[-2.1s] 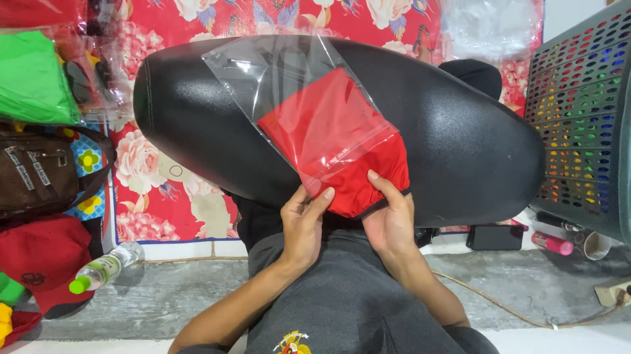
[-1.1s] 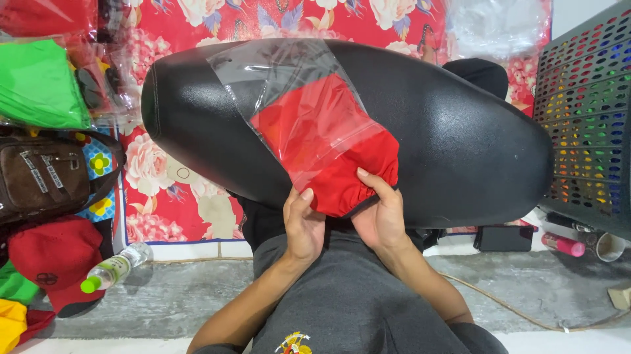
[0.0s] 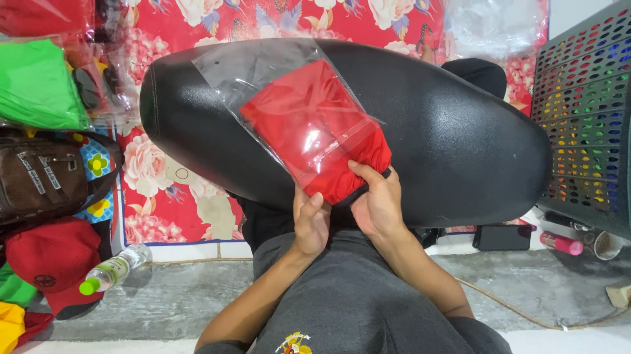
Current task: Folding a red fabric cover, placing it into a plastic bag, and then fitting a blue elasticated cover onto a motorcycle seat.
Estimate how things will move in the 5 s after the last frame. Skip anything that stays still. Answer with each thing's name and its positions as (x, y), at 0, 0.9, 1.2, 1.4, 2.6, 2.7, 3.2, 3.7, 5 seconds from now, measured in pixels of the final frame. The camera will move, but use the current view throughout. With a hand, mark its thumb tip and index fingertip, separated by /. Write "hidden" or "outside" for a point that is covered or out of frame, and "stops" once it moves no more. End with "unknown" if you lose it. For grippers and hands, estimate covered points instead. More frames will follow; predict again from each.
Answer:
red fabric cover: (318, 131) (311, 129) (303, 122) (299, 111) (292, 97) (288, 94) (272, 76) (275, 79) (328, 106)
clear plastic bag: (290, 108) (288, 108) (288, 107) (289, 104) (289, 100) (287, 99) (282, 88) (284, 91) (332, 122)
left hand: (322, 191)/(314, 152) (334, 195)/(322, 152) (337, 195)/(321, 151) (334, 195)/(315, 151) (299, 165)/(312, 147) (299, 165)/(311, 146) (301, 170)/(301, 150) (326, 177)/(325, 174) (313, 195)/(305, 204)
right hand: (343, 156)/(353, 144) (340, 152)/(350, 145) (333, 143)/(342, 136) (334, 132)/(341, 124) (362, 128)/(348, 116) (357, 120)/(344, 111) (332, 109)/(334, 123) (338, 115)/(346, 125) (374, 171)/(372, 154)

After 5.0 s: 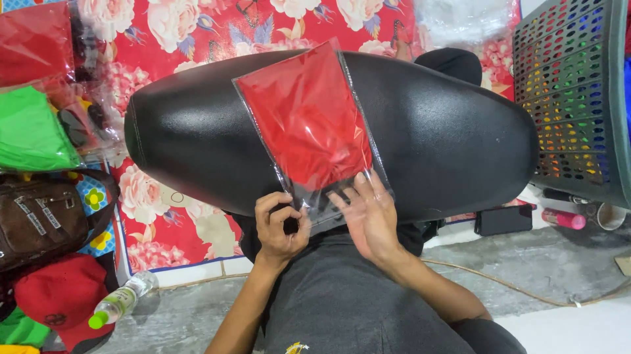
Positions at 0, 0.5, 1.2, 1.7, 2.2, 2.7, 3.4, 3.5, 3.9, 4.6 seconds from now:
red fabric cover: (304, 118) (305, 119) (308, 117) (305, 112) (303, 110) (303, 110) (296, 105) (297, 108) (299, 111) (300, 116)
left hand: (302, 206)/(295, 217) (307, 202)/(303, 215) (306, 208)/(303, 216) (336, 174)/(337, 139) (354, 200)/(357, 143) (363, 188)/(379, 146) (356, 183)/(357, 166) (360, 185)/(350, 163) (360, 188)/(361, 156) (357, 187)/(370, 144)
right hand: (357, 175)/(354, 159) (345, 173)/(345, 153) (371, 178)/(363, 185) (390, 173)/(388, 148) (355, 196)/(367, 142) (414, 172)/(400, 140) (304, 168)/(281, 142) (302, 174)/(274, 145) (292, 146)/(272, 137) (280, 135)/(249, 113)

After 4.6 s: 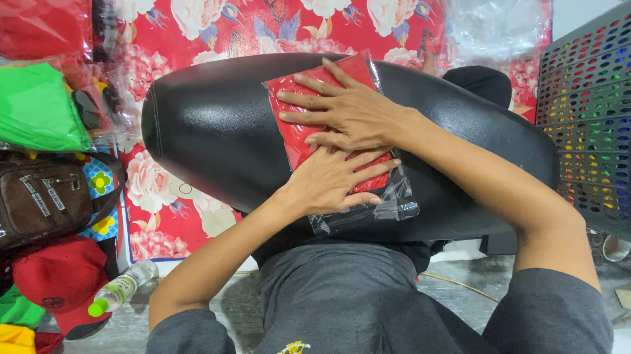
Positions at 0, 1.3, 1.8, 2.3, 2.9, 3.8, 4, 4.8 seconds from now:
left hand: (380, 201)/(398, 159) (382, 203)/(399, 160) (381, 203)/(400, 161) (382, 205)/(401, 160) (395, 202)/(411, 152) (302, 200)/(296, 194) (321, 198)/(309, 196) (321, 184)/(310, 194)
right hand: (309, 141)/(279, 115) (303, 123)/(272, 95) (293, 121)/(271, 80) (337, 112)/(319, 71) (477, 138)/(475, 111) (390, 184)/(406, 161) (378, 186)/(401, 158) (400, 181)/(429, 160)

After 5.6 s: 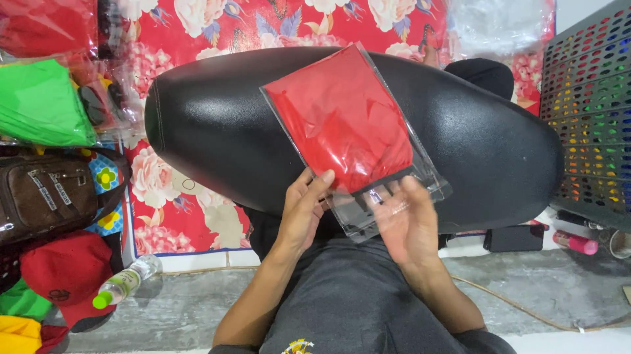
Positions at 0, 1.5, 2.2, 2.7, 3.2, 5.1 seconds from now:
red fabric cover: (340, 120) (24, 7) (27, 12) (27, 11) (33, 14) hidden
clear plastic bag: (350, 138) (38, 8) (41, 11) (37, 13) (44, 16) hidden
left hand: (332, 173)/(333, 162) outside (40, 32)/(47, 26) (37, 12)/(5, 40) (80, 16)/(34, 24) (437, 200)/(421, 188)
right hand: (410, 178)/(390, 155) (397, 77)/(393, 62) (394, 82)/(394, 66) (394, 82)/(396, 66) (390, 80)/(393, 66) outside

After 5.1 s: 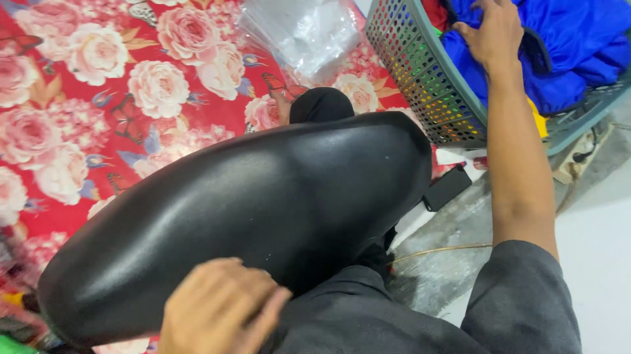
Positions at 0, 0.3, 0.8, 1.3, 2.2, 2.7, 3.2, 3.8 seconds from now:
blue elasticated seat cover: (562, 44) (547, 43) (509, 63) (431, 102) (237, 283) (219, 289) (259, 245) (249, 278)
left hand: (288, 291)/(272, 288) (197, 285)/(187, 290) (193, 286)/(191, 297) (189, 279)/(186, 290) (163, 337)/(146, 339) (125, 344)/outside (211, 299)/(178, 328) outside
right hand: (456, 24)/(473, 6) (500, 3)/outside unknown

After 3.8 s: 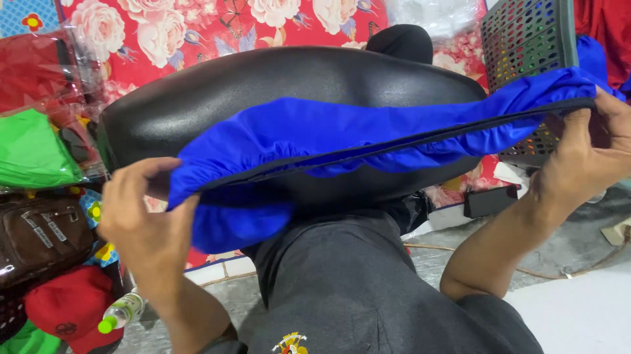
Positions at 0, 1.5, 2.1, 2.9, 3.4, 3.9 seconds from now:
blue elasticated seat cover: (355, 138) (326, 89) (326, 105) (284, 56) (284, 58) (311, 85)
left hand: (191, 189)/(176, 167) (48, 156)/(48, 168) (171, 180)/(143, 194) (30, 146)/(25, 132) (40, 131)/(53, 117) unknown
right hand: (582, 97)/(587, 89) (566, 104)/(588, 95) (520, 126)/(534, 117) unknown

